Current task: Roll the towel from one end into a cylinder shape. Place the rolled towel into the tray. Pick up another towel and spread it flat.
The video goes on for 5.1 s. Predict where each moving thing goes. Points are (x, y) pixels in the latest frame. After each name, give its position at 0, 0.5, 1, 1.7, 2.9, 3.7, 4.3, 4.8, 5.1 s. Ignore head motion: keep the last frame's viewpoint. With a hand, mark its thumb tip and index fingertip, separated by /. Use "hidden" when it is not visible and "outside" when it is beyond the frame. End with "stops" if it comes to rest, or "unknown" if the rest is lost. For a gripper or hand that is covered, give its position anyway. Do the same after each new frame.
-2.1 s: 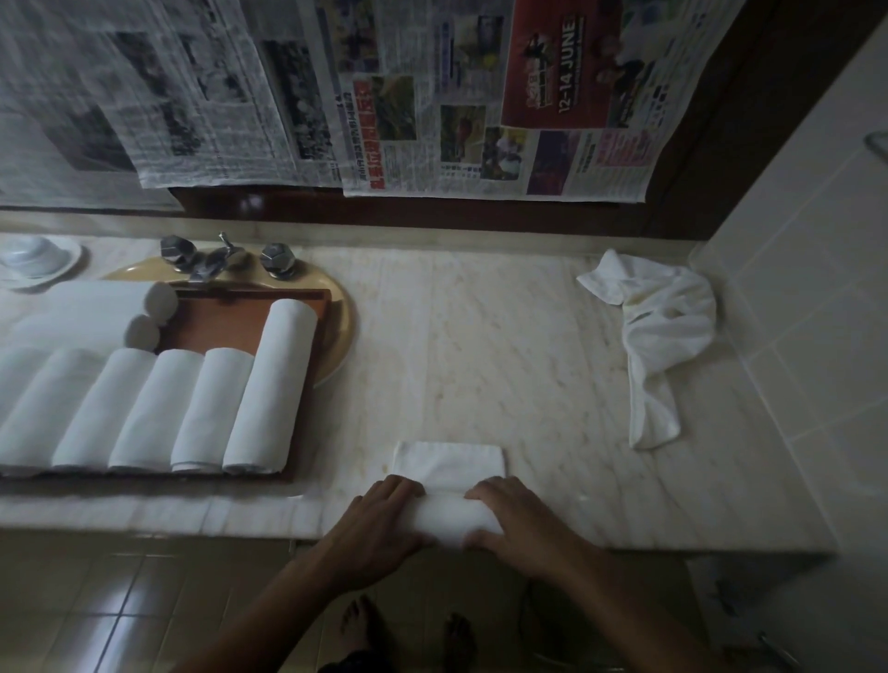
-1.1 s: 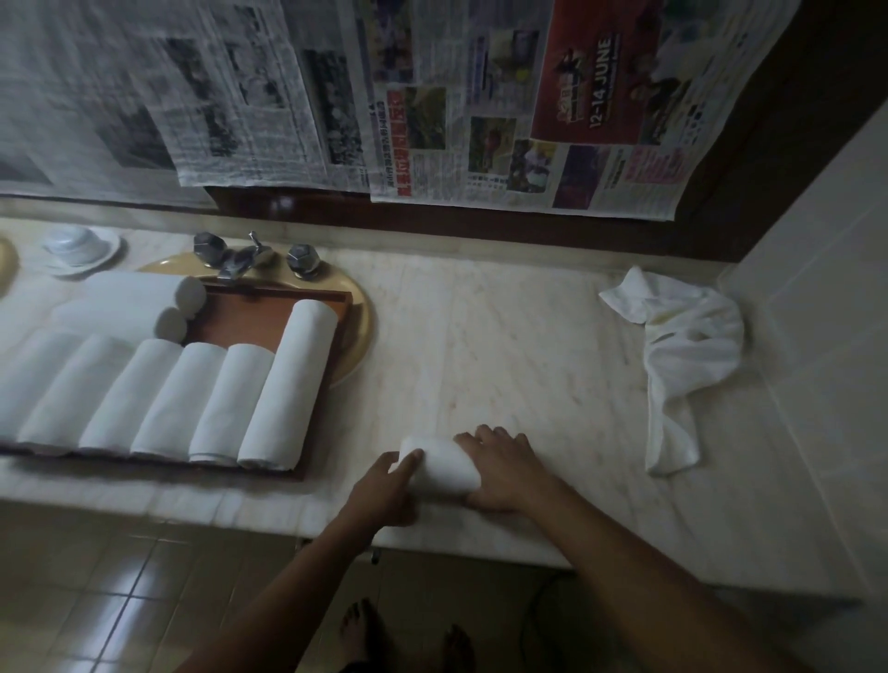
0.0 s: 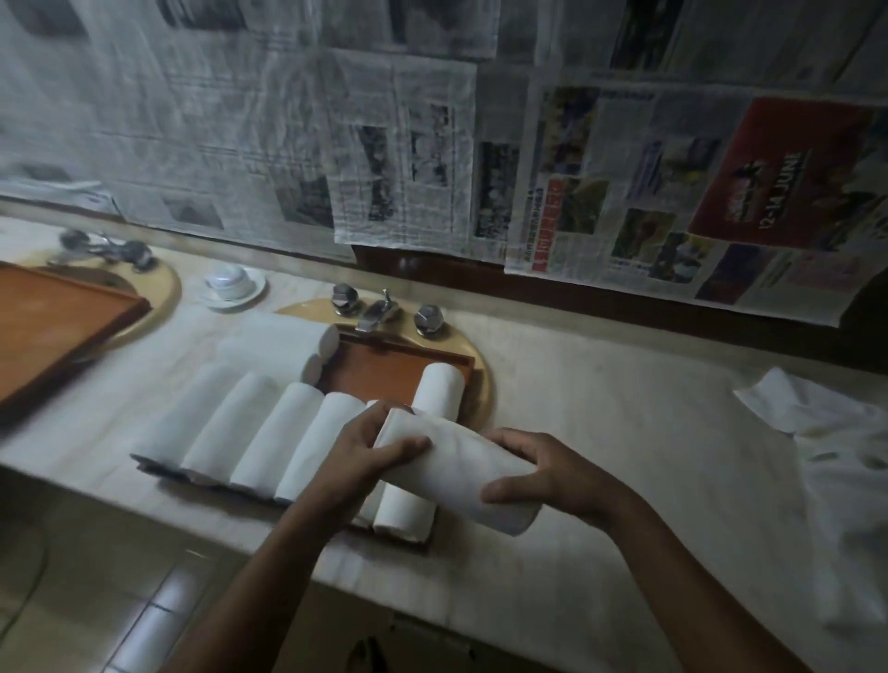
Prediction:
white towel: (458, 469) (350, 364) (361, 374) stops
white towel: (839, 465) (839, 465) (839, 465) (839, 465) (839, 465) (793, 467) (692, 505) (579, 612) (481, 597)
left hand: (427, 438)/(417, 425) (315, 329)/(310, 329) (274, 418)/(278, 395) (280, 428)/(292, 401) (407, 388)/(415, 367) (669, 455)/(690, 452) (688, 499)/(701, 456) outside/(631, 662) outside/(527, 655)
right hand: (477, 495)/(467, 446) (346, 396)/(355, 341) (355, 384)/(369, 357) (360, 391)/(360, 360) (523, 423)/(522, 406) (822, 594)/(822, 552) (811, 541)/(791, 520) outside/(728, 664) outside

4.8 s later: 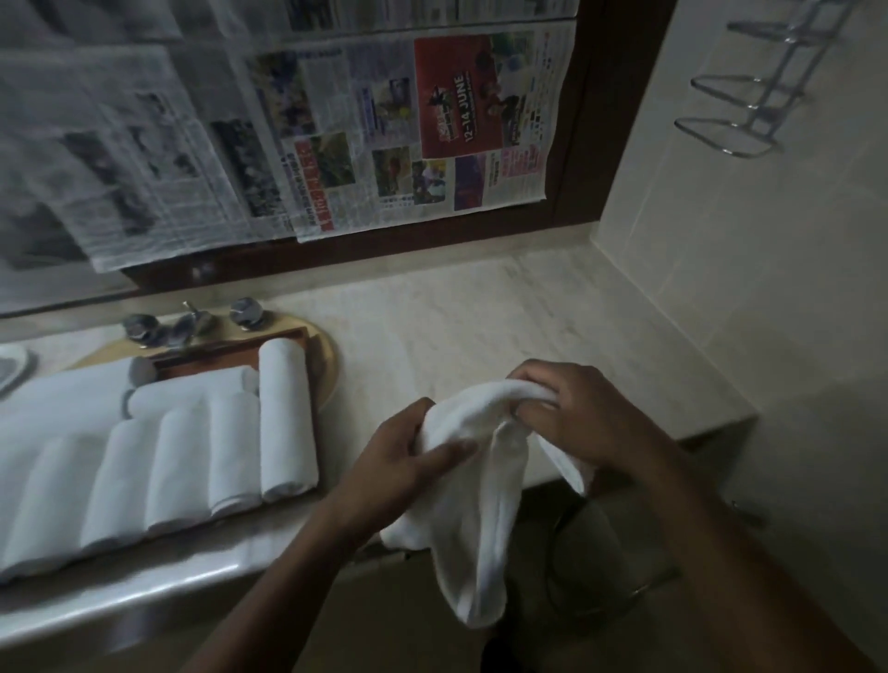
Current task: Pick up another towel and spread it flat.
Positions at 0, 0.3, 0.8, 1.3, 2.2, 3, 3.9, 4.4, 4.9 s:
white towel: (475, 479) (384, 560) (369, 556) (347, 554) (357, 553) (413, 535) (460, 407) (441, 360) (440, 369)
left hand: (473, 436)/(458, 438) (386, 461)/(388, 470) (352, 461)/(348, 442) (325, 473)/(355, 463) (205, 472)/(217, 488) (262, 509)/(259, 519) (340, 322)/(337, 328) (338, 259)/(327, 253) (380, 318)/(369, 303)
right hand: (519, 406)/(508, 404) (518, 419)/(503, 414) (409, 446)/(411, 409) (370, 447)/(367, 427) (478, 452)/(499, 464) (538, 416)/(564, 434) (508, 287)/(523, 297) (473, 240)/(477, 238) (454, 310)/(454, 295)

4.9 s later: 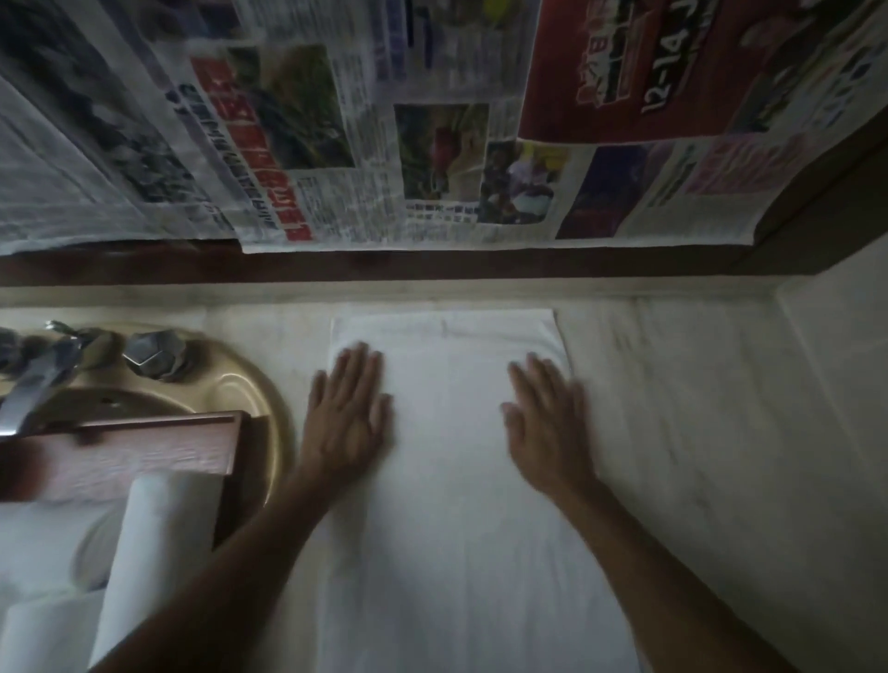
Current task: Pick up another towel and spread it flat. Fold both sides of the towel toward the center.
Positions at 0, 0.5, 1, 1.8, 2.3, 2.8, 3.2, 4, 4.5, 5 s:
white towel: (461, 506) (466, 506) (465, 538) (467, 573) (461, 565) (461, 549) (461, 549) (469, 530) (489, 541) (468, 547)
left hand: (383, 400)/(373, 359) (367, 345)/(353, 315) (354, 541)/(336, 494) outside outside outside/(453, 656) (578, 586)/(566, 547) (634, 552)/(589, 536) (632, 549)/(638, 563) (459, 573)/(475, 594)
right hand: (509, 408)/(516, 372) (539, 339)/(549, 313) (599, 491)/(605, 457) outside/(563, 642) outside/(529, 645) (552, 630)/(545, 593) (569, 398)/(568, 367) (569, 301)/(569, 310) (592, 311)/(582, 303) (438, 290)/(450, 297)

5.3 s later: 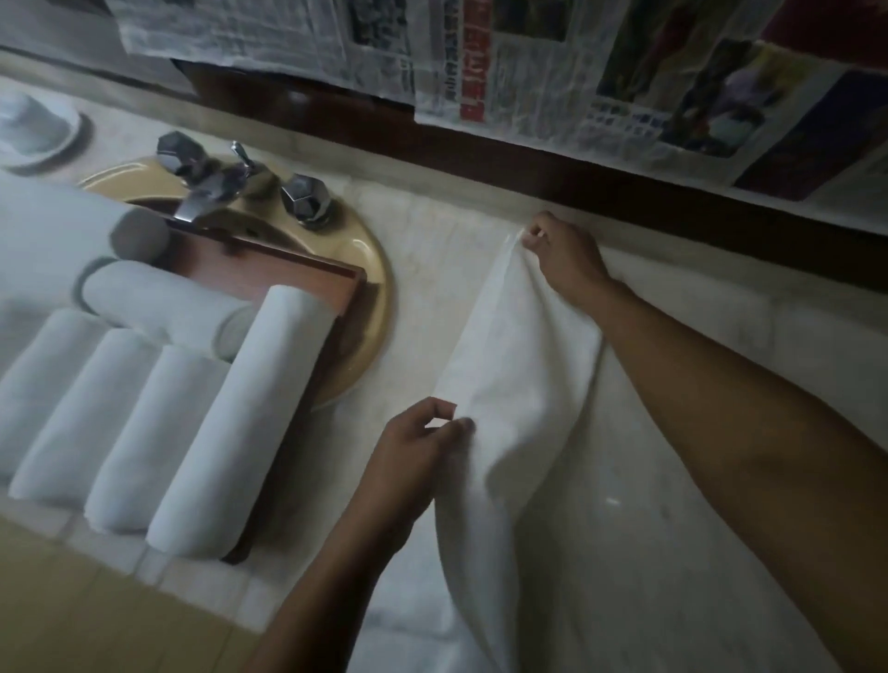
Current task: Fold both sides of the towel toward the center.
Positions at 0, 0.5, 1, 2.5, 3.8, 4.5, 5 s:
white towel: (486, 444) (481, 444) (484, 436) (494, 428) (482, 444) (476, 440) (459, 459)
left hand: (460, 422)/(463, 436) (423, 449)/(419, 455) (472, 338)/(461, 346) (426, 485)/(427, 498) (391, 636)/(387, 637) (336, 635)/(336, 656) (311, 649)/(294, 665)
right hand: (526, 237)/(534, 244) (502, 241)/(516, 247) (593, 278)/(606, 274) (500, 323)/(494, 293) (458, 432)/(443, 395) (412, 534)/(399, 488) (400, 559)/(395, 505)

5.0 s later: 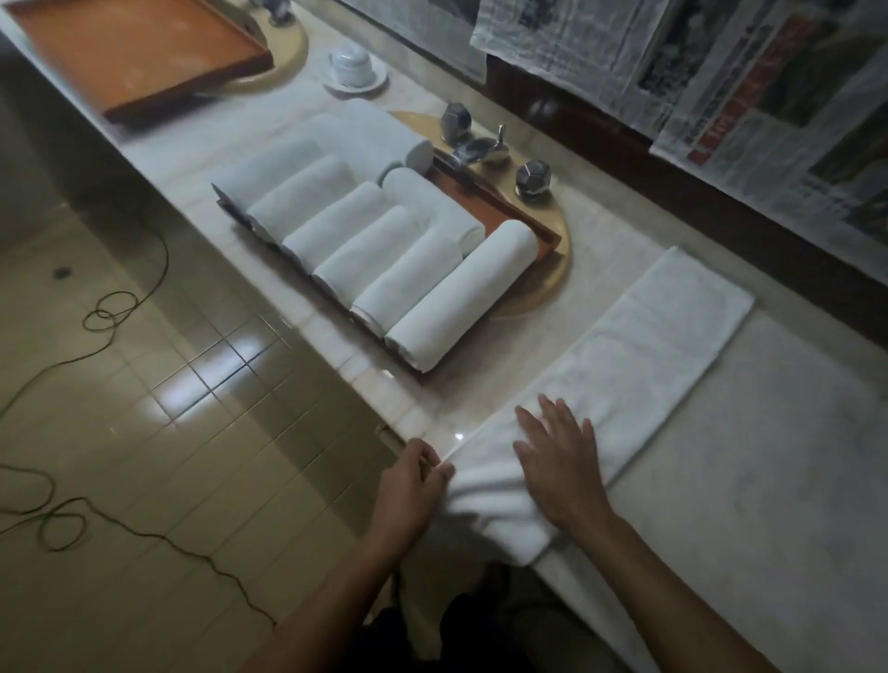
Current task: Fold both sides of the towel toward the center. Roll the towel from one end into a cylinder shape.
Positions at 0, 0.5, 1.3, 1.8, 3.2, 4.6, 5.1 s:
white towel: (590, 395) (576, 415) (607, 400) (612, 383) (615, 377) (617, 405) (616, 410)
left hand: (449, 465)/(436, 469) (378, 545)/(371, 554) (585, 447)/(596, 402) (584, 448)/(597, 402) (586, 485)/(608, 438) (481, 466)/(488, 472) (484, 478)/(493, 474)
right hand: (524, 442)/(525, 409) (521, 446)/(527, 406) (596, 360)/(598, 334) (653, 279)/(668, 263) (639, 325)/(654, 306) (552, 564)/(556, 562) (539, 556)/(541, 546)

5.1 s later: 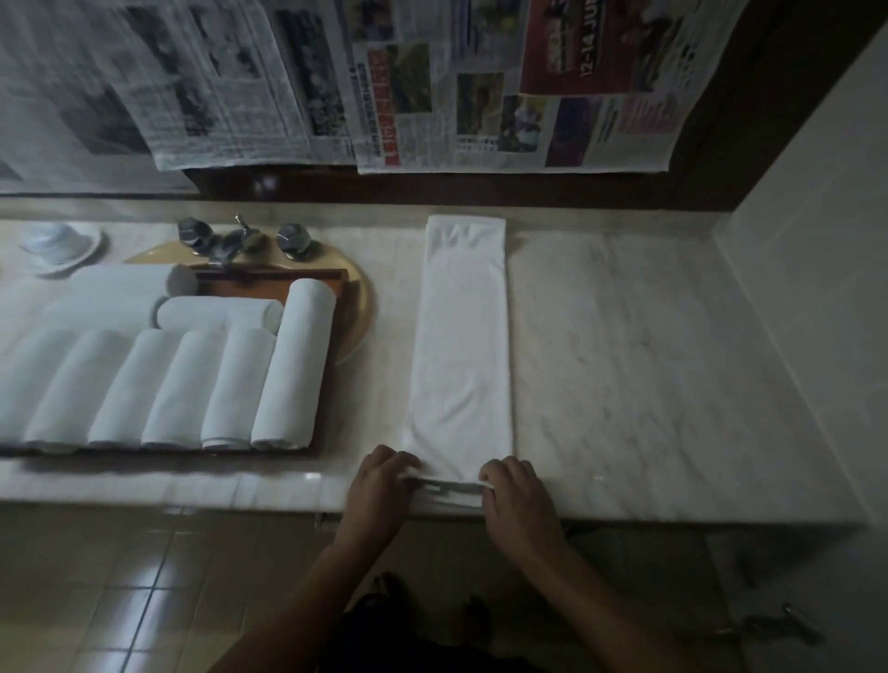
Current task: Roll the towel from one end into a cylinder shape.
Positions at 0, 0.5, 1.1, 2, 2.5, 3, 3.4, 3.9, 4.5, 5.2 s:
left hand: (416, 482)/(419, 473) (414, 501)/(423, 482) (449, 440)/(438, 397) (416, 515)/(436, 503) (423, 498)/(425, 490) (428, 493)/(434, 486) (402, 531)/(435, 510) (410, 511)/(431, 502) (416, 469)/(428, 468) (411, 494)/(431, 476)
right hand: (491, 499)/(486, 490) (498, 506)/(494, 489) (484, 434)/(502, 398) (514, 514)/(499, 503) (519, 494)/(508, 483) (515, 495)/(498, 493) (517, 519)/(491, 497) (535, 515)/(496, 493) (516, 478)/(507, 465) (515, 491)/(493, 471)

